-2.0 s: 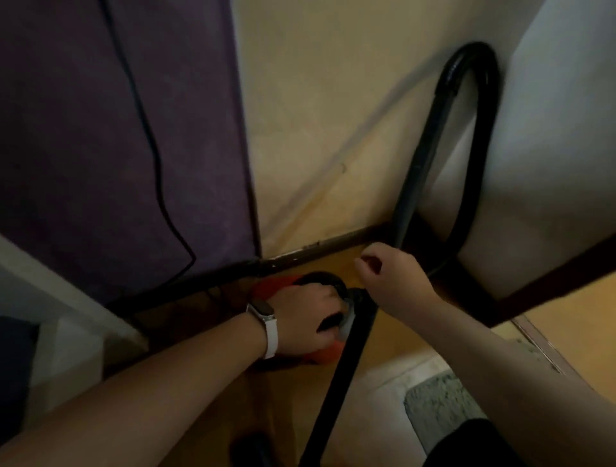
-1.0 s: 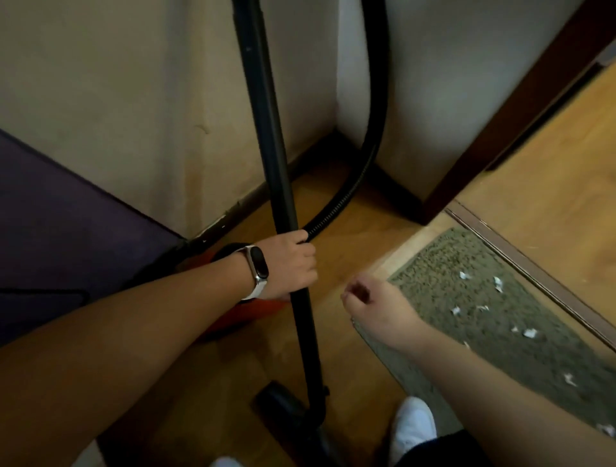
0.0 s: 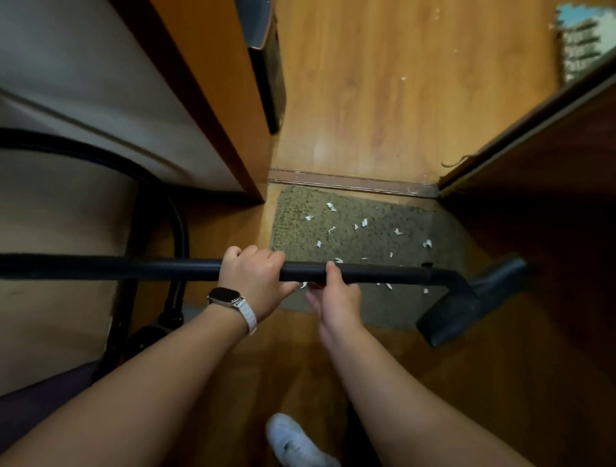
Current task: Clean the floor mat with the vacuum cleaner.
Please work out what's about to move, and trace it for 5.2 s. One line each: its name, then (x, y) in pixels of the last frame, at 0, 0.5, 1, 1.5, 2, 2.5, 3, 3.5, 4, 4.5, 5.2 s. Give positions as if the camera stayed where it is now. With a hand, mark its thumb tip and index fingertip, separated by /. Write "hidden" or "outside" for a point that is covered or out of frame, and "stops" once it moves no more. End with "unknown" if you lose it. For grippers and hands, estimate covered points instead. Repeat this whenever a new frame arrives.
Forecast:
black vacuum wand with floor nozzle and hose: (294, 272) (316, 282) (317, 297) (228, 338) (160, 323) (177, 322) (194, 317) (162, 344) (138, 344) (134, 343) (125, 344)
left hand: (299, 283)/(275, 275) (271, 304)/(263, 290) (261, 346)/(253, 337) (164, 401)/(171, 387) (100, 392)/(113, 372) (128, 383)/(143, 356) (159, 350)/(161, 344) (105, 418)/(114, 409) (115, 425)/(108, 419) (137, 411)/(123, 412) (145, 403)/(133, 405)
right hand: (327, 266)/(328, 275) (368, 251)/(367, 265) (299, 293)/(315, 300) (210, 333)/(230, 340) (152, 329)/(163, 336) (173, 331)/(169, 338) (189, 317)/(207, 324) (187, 308)/(200, 315) (175, 307)/(185, 309) (158, 311)/(189, 311) (160, 319)/(185, 318)

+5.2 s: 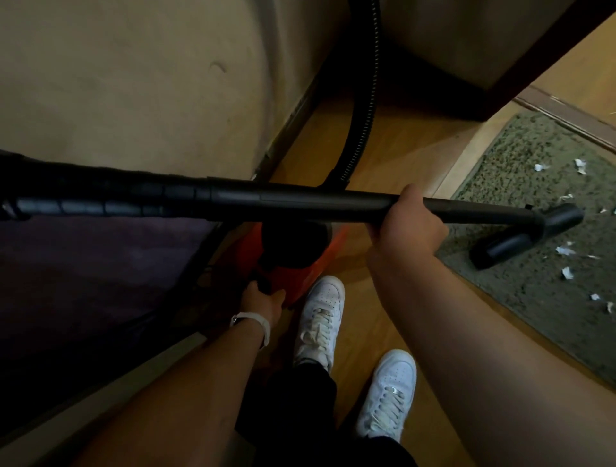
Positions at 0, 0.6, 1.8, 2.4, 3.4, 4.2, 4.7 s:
black vacuum wand with floor nozzle and hose: (322, 205) (324, 211) (471, 207) (474, 199) (527, 173) (582, 201) (601, 235)
left hand: (284, 288)/(262, 283) (289, 285)/(262, 278) (396, 222)/(387, 193) (419, 222)/(416, 198) (503, 196)/(507, 182) (579, 217)/(575, 195) outside
right hand: (398, 193)/(410, 210) (396, 195)/(406, 213) (435, 199)/(448, 221) (458, 194)/(463, 214) (523, 167)/(529, 189) (582, 196)/(586, 220) outside/(605, 252)

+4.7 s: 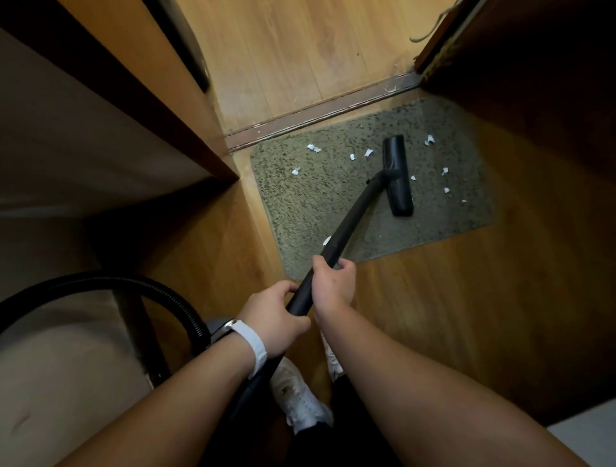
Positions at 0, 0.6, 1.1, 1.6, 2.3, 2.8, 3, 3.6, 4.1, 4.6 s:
black vacuum wand with floor nozzle and hose: (310, 284) (302, 295) (257, 325) (241, 328) (300, 298) (318, 286) (332, 279) (377, 259) (375, 266) (339, 294)
left hand: (306, 319)/(306, 291) (298, 325)/(297, 297) (248, 375)/(252, 329) (226, 387)/(233, 345) (291, 341)/(296, 300) (313, 325)/(315, 284) (329, 315)/(331, 278) (377, 291)/(383, 272) (375, 301)/(383, 279) (332, 334)/(340, 296)
right hand: (318, 254)/(336, 257) (303, 271)/(325, 266) (261, 300)/(287, 288) (241, 306)/(268, 294) (300, 273)/(325, 265) (320, 260)/(344, 255) (334, 252)/(356, 248) (377, 233)/(396, 231) (377, 241)/(393, 240) (344, 269)/(363, 265)

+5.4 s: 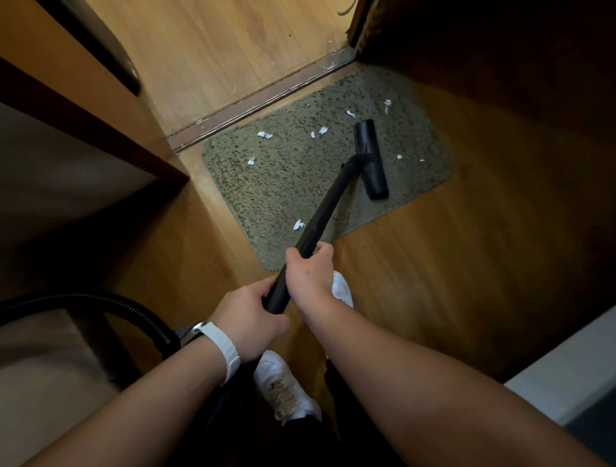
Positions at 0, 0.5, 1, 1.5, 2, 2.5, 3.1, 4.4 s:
black vacuum wand with floor nozzle and hose: (288, 277) (294, 272) (288, 255) (272, 241) (304, 198) (330, 168) (296, 190) (162, 267)
left hand: (284, 318)/(290, 274) (294, 309)/(307, 274) (281, 295)/(285, 285) (258, 275)/(266, 264) (297, 225)/(301, 217) (328, 188)/(328, 189) (289, 212)/(290, 207) (143, 309)/(153, 288)
right hand: (289, 248)/(309, 244) (296, 242)/(318, 238) (289, 230)/(313, 230) (277, 218)/(304, 217) (303, 174)/(329, 173) (328, 146)/(354, 149) (301, 166)/(326, 169) (160, 240)/(197, 237)

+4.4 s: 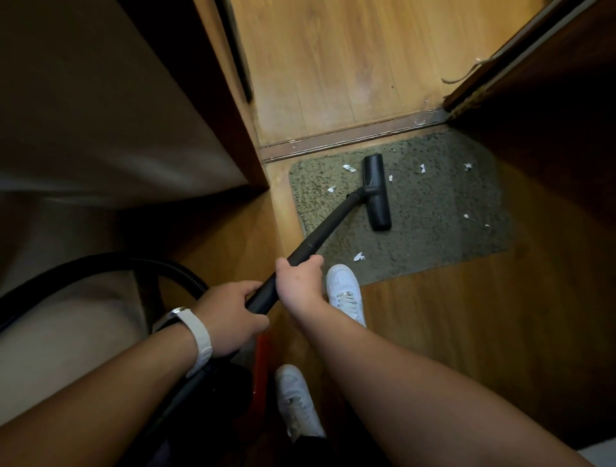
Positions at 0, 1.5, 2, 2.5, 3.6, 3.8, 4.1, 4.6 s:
black vacuum wand with floor nozzle and hose: (275, 283) (190, 327) (185, 331) (210, 316) (199, 321) (184, 330) (169, 344) (182, 335)
left hand: (266, 321)/(271, 302) (175, 377)/(188, 346) (173, 381)/(188, 349) (197, 360)/(216, 334) (190, 365)/(212, 329) (174, 375)/(192, 342) (157, 391)/(165, 353) (171, 384)/(189, 359)
right hand: (276, 258)/(298, 260) (198, 293)/(230, 290) (193, 296)/(222, 295) (223, 282)/(247, 280) (213, 286)/(242, 282) (195, 292)/(229, 288) (185, 302)/(220, 298) (200, 297)/(230, 293)

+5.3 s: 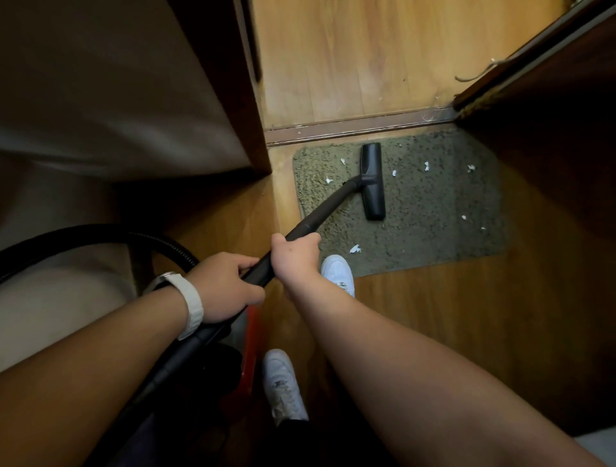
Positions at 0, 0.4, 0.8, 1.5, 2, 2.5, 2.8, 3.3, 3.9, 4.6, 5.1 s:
black vacuum wand with floor nozzle and hose: (269, 263) (266, 253) (243, 269) (199, 305) (219, 288) (281, 253) (302, 248) (247, 287) (214, 303) (204, 309) (188, 316)
left hand: (263, 296)/(274, 280) (263, 288)/(278, 264) (240, 306)/(251, 276) (194, 353)/(202, 317) (213, 332)/(230, 302) (277, 286)/(293, 257) (298, 279)/(315, 260) (241, 331)/(247, 299) (203, 347)/(200, 315) (194, 345)/(195, 327) (182, 353)/(181, 325)
right hand: (272, 233)/(292, 241) (271, 224)/(293, 226) (249, 238)/(274, 238) (207, 269)/(239, 264) (234, 256)/(258, 255) (286, 227)/(304, 233) (306, 222)/(323, 228) (253, 258)/(278, 258) (224, 274)/(251, 271) (213, 287)/(241, 281) (199, 285)/(230, 281)

